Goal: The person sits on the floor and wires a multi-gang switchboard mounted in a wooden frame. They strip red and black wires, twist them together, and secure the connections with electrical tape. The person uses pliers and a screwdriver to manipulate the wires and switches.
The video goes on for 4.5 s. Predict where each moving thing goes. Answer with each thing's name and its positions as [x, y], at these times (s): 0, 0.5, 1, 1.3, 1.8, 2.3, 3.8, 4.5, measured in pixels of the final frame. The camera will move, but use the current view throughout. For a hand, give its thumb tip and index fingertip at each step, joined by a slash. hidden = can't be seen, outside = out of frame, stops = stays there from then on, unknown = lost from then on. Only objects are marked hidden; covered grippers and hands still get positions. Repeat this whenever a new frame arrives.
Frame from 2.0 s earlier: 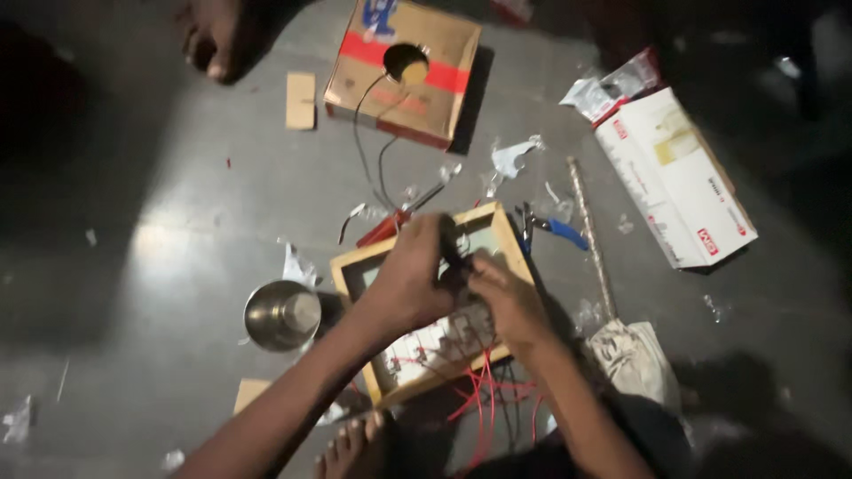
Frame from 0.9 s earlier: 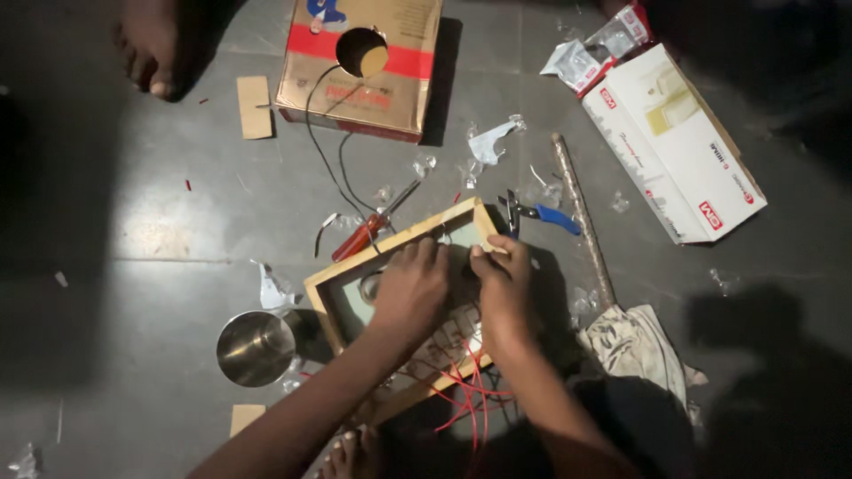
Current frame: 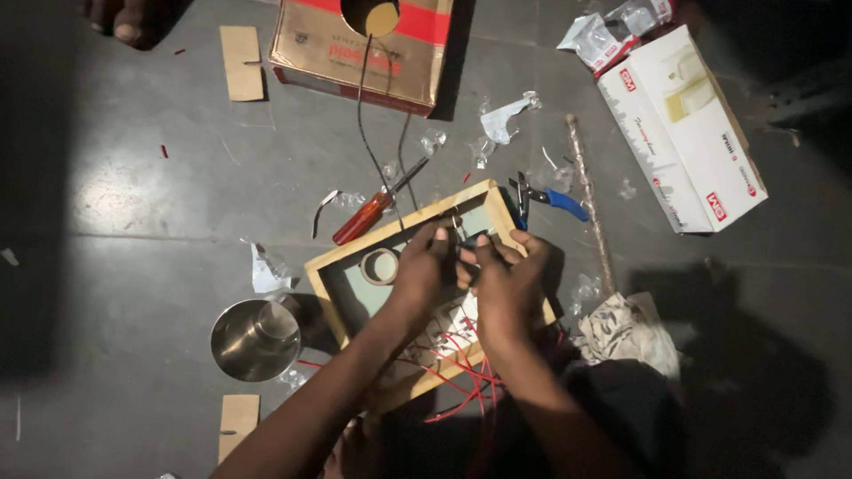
long black wire: [370, 153] [380, 157] [374, 159] [382, 162] [382, 162] [376, 158] [383, 163] [387, 165]
left hand: [441, 228]/[458, 222] [457, 242]/[466, 226] [455, 242]/[465, 238] [463, 247]/[465, 227] [469, 269]/[468, 226] [464, 245]/[460, 223] [460, 254]/[461, 225] [465, 257]/[468, 227]
right hand: [483, 240]/[510, 233] [474, 239]/[511, 229] [474, 249]/[502, 232] [472, 244]/[501, 222] [466, 248]/[490, 222] [466, 231]/[462, 244] [468, 240]/[489, 224] [455, 250]/[487, 222]

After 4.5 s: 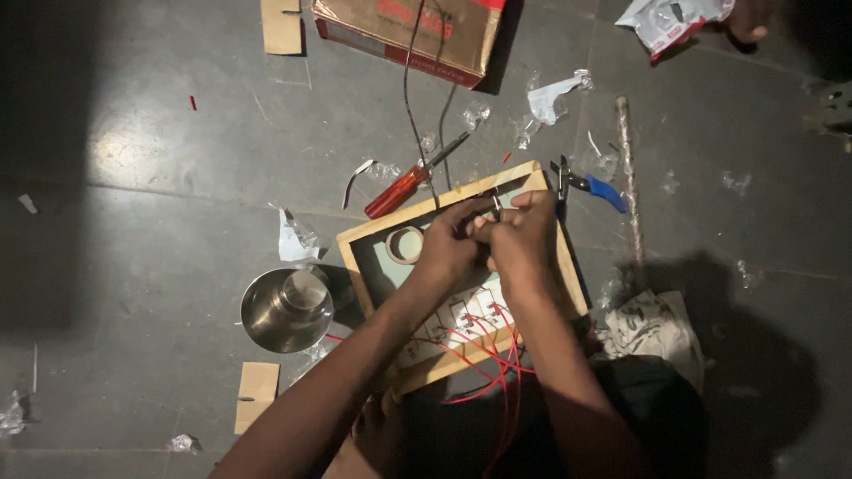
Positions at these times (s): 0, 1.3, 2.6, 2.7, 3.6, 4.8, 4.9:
left hand: [486, 234]/[491, 203] [474, 228]/[481, 221] [487, 232]/[486, 236] stops
right hand: [477, 225]/[513, 199] [496, 211]/[516, 182] [486, 234]/[526, 191] [483, 230]/[528, 191] [493, 210]/[533, 190] [494, 217]/[498, 214] [495, 217]/[499, 214]

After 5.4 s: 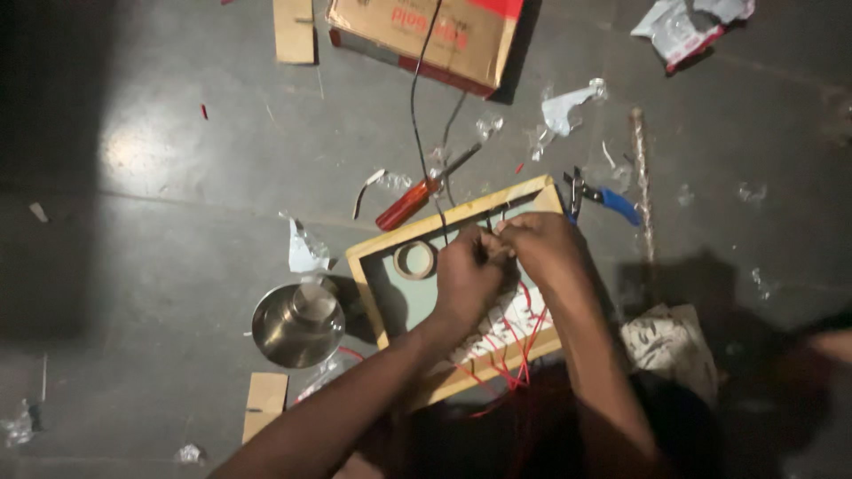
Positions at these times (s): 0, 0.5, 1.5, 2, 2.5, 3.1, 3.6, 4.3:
long black wire: [419, 146] [435, 129] [437, 130] [464, 163] [434, 163] [581, 103] [559, 227] [485, 225]
red wire: hidden [510, 266] [507, 261] [506, 258] [506, 251] [539, 258] [520, 262] [509, 260]
left hand: [504, 252]/[500, 257] [484, 287]/[476, 258] [471, 316]/[480, 240] [536, 301]/[501, 259] [532, 319]/[514, 278] [550, 320]/[549, 286] [530, 348]/[547, 308] [472, 391]/[492, 377]
right hand: [497, 229]/[493, 236] [505, 209]/[513, 220] [500, 231]/[507, 231] [525, 253]/[512, 226] [554, 191]/[552, 189] [619, 206]/[597, 211] [630, 418]/[615, 409] [583, 321]/[585, 310]

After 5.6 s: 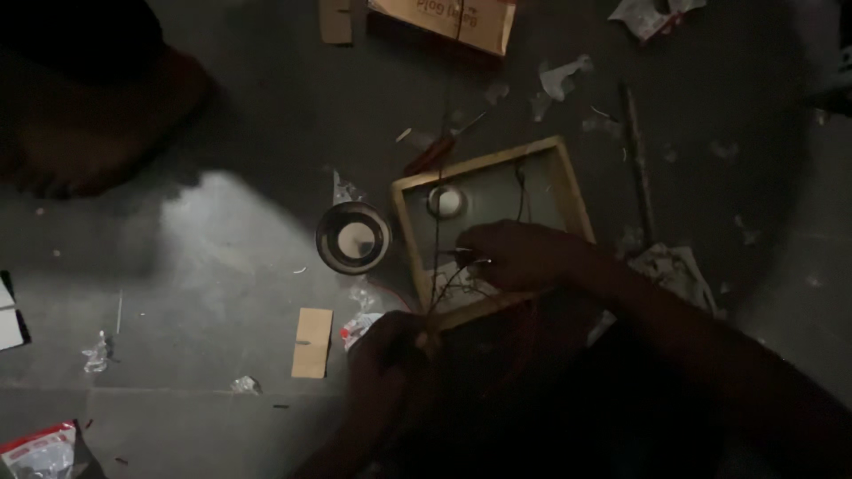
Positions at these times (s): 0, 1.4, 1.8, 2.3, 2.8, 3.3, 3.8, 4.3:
black electrical tape roll: [446, 201] hidden hidden hidden [608, 233] [548, 229] [534, 207] [501, 211]
blue-handled pliers: [473, 258] [630, 160] [648, 142] stops
long black wire: [441, 173] [474, 99] stops
left hand: [424, 340]/[429, 330] [477, 230]/[479, 209] [521, 260]/[514, 227] [545, 214]/[544, 204] [518, 229]/[524, 230] [522, 218]/[527, 215] [519, 221]/[489, 210] [525, 222]/[476, 216]
right hand: [475, 277]/[463, 256] [599, 200]/[601, 185] [594, 237]/[574, 239] [617, 265]/[605, 253] [632, 211]/[606, 212] [540, 229]/[539, 209] [556, 244]/[539, 202] [539, 216]/[531, 198]

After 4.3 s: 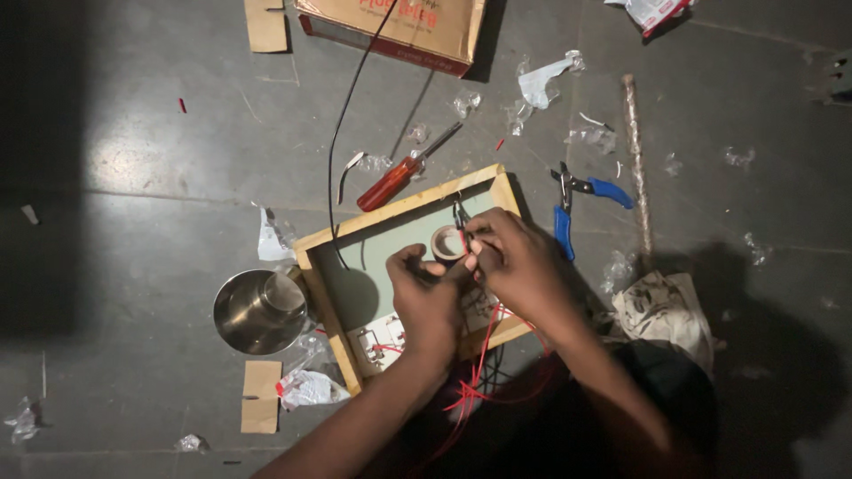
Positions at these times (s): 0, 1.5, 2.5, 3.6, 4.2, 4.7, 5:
black electrical tape roll: [450, 243] [481, 264] [446, 244] [450, 242] hidden hidden hidden
wooden switchboard frame: [419, 277] [419, 277] [407, 278] [414, 282] [418, 283] [416, 284] [413, 308]
red wire: [465, 245] [468, 251] [451, 253] [467, 270] [467, 266] hidden hidden
left hand: [470, 260]/[423, 250] [472, 271]/[472, 263] [454, 261]/[432, 254] [448, 251]/[455, 229] [462, 238]/[458, 248] [450, 238]/[452, 240] [461, 222]/[442, 252]
right hand: [487, 250]/[478, 231] [495, 263]/[477, 246] [466, 237]/[475, 214] [456, 224]/[465, 239] [472, 234]/[496, 240] [455, 251]/[470, 242] [462, 266]/[466, 255]

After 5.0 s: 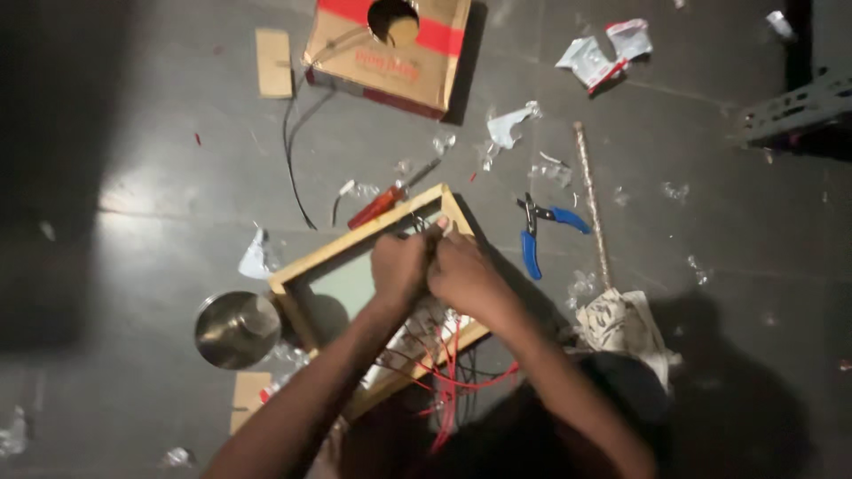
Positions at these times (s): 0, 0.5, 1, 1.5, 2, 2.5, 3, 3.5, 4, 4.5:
wooden switchboard frame: [391, 299] [397, 303] [407, 301] [401, 289] stops
red wire: hidden hidden hidden [447, 271] [448, 258] [441, 264] [439, 249] stops
left hand: [437, 227]/[422, 257] [436, 233]/[425, 246] [438, 240]/[431, 250] [439, 215]/[439, 245] [444, 265]/[439, 257] [438, 258]/[445, 238] [437, 257]/[442, 228] [438, 259]/[442, 233] [439, 272]/[445, 237] [434, 270]/[444, 236]
right hand: [438, 266]/[442, 258] [447, 280]/[452, 274] [455, 308]/[459, 309] [474, 259]/[484, 248] [456, 248]/[453, 254] [447, 242]/[449, 243] [438, 247]/[463, 226] [431, 250]/[463, 225] [448, 247]/[472, 230] [431, 251]/[458, 221]

